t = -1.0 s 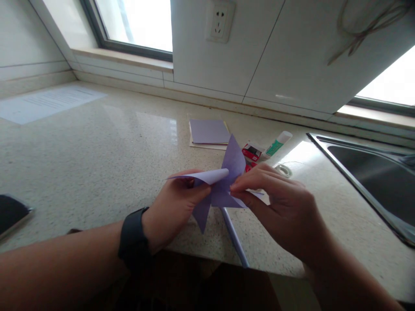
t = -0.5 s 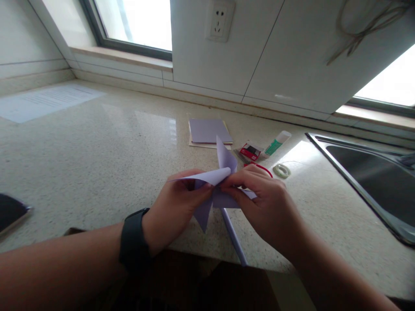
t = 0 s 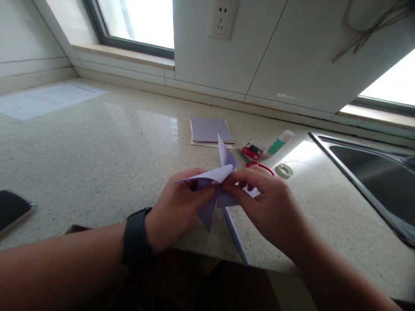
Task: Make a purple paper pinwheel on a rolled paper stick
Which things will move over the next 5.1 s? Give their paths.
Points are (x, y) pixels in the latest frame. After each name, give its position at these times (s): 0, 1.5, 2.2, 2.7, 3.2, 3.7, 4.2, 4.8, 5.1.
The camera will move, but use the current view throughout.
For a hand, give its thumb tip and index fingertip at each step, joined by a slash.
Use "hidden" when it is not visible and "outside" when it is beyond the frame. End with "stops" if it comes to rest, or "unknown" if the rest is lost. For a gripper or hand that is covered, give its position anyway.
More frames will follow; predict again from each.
right hand: (228, 185)/(222, 185) (224, 184)/(221, 187) (227, 186)/(224, 187) (228, 186)/(225, 186) (229, 181)/(228, 183) (226, 179)/(247, 166) (225, 181)/(231, 167) (226, 185)/(228, 175) (231, 183)/(231, 174)

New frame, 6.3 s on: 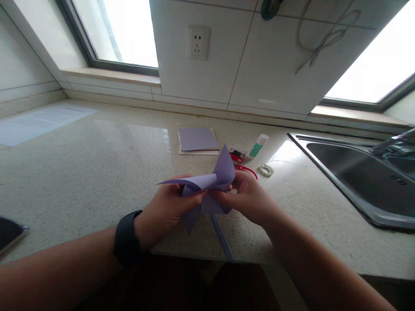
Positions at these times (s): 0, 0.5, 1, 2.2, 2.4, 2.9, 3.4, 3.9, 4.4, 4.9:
left hand: (209, 192)/(207, 186) (211, 188)/(212, 185) (209, 181)/(211, 189) (203, 177)/(207, 183) (204, 178)/(207, 183) (202, 176)/(207, 179) (200, 175)/(206, 180) (202, 177)/(207, 183) (202, 178)/(209, 187) (198, 179)/(207, 184)
right hand: (211, 193)/(208, 190) (208, 189)/(215, 174) (209, 186)/(218, 171) (211, 184)/(224, 166) (211, 183)/(229, 161) (214, 179)/(231, 161) (217, 176)/(224, 165) (216, 177)/(221, 167) (211, 184)/(220, 167) (207, 189)/(213, 168)

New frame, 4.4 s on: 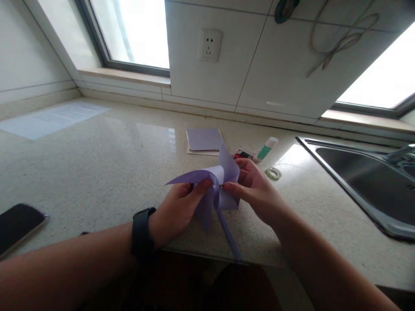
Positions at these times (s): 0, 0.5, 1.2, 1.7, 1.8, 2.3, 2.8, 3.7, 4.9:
purple paper pinwheel: (215, 184) (214, 185) (218, 183) (219, 186) (219, 185) (218, 186) (220, 186) (222, 188) (217, 184)
left hand: (214, 178)/(219, 186) (209, 178)/(217, 184) (211, 183)/(214, 181) (217, 186)/(217, 184) (217, 186)/(215, 182) (217, 189)/(213, 187) (218, 192)/(213, 189) (219, 202)/(211, 190) (216, 185)/(219, 184)
right hand: (223, 183)/(231, 168) (219, 188)/(223, 168) (224, 186)/(224, 168) (223, 191)/(223, 175) (223, 191)/(223, 175) (220, 186)/(220, 178) (218, 190)/(222, 181) (219, 193)/(226, 185) (222, 185)/(223, 171)

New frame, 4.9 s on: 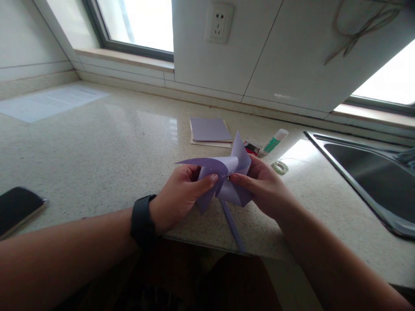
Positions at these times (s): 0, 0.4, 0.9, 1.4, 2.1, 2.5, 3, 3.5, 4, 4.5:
left hand: (223, 176)/(225, 175) (223, 176)/(225, 176) (223, 174)/(224, 177) (221, 178)/(223, 177) (221, 170)/(221, 174) (224, 173)/(225, 171) (224, 176)/(226, 171) (225, 175)/(226, 171) (224, 177)/(216, 175) (224, 179)/(212, 177)
right hand: (229, 176)/(230, 161) (231, 177)/(229, 162) (232, 176)/(229, 164) (232, 176)/(227, 165) (236, 171)/(232, 161) (235, 173)/(230, 162) (235, 173)/(231, 163) (233, 175)/(230, 163) (232, 181)/(229, 165) (228, 178)/(229, 166)

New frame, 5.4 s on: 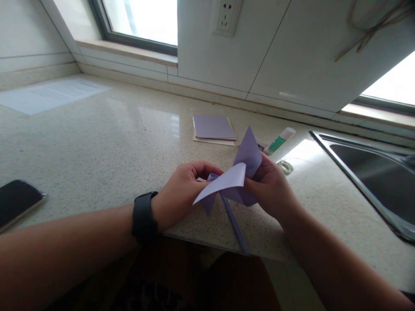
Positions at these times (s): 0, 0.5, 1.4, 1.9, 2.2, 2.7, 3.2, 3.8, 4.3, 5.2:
purple paper pinwheel: (233, 177) (233, 178) (240, 208) (244, 212) (244, 214) (246, 213) (244, 210) (244, 209) (245, 206) (247, 201)
left hand: (233, 187)/(225, 179) (230, 191)/(223, 180) (227, 193)/(237, 196) (235, 202)/(243, 203) (239, 205)/(241, 202) (238, 204)/(235, 203) (228, 200)/(234, 202) (230, 201)/(233, 203) (231, 196)/(236, 194) (226, 190)/(234, 186)
right hand: (230, 181)/(240, 163) (230, 181)/(241, 167) (245, 204)/(243, 192) (260, 205)/(244, 198) (256, 208)/(241, 202) (272, 217)/(248, 202) (263, 208)/(250, 206) (263, 210)/(248, 205) (270, 211)/(248, 200) (267, 201)/(247, 195)

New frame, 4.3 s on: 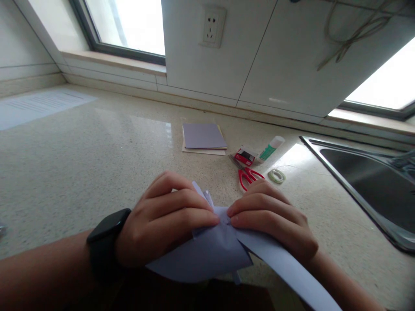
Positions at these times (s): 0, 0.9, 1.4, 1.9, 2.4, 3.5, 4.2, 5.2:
purple paper pinwheel: (226, 239) (229, 232) (227, 234) (226, 236) (226, 239) (226, 241) (229, 243) (226, 196)
left hand: (210, 229)/(218, 222) (204, 221)/(216, 212) (205, 223)/(217, 219) (203, 222)/(215, 220) (203, 227)/(215, 223) (211, 228)/(217, 228) (217, 235)/(221, 229) (215, 201)/(211, 207)
right hand: (253, 248)/(232, 228) (251, 231)/(231, 222) (248, 234)/(230, 225) (249, 237)/(230, 228) (250, 233)/(228, 227) (246, 236)/(228, 228) (242, 233)/(229, 227) (222, 202)/(224, 200)

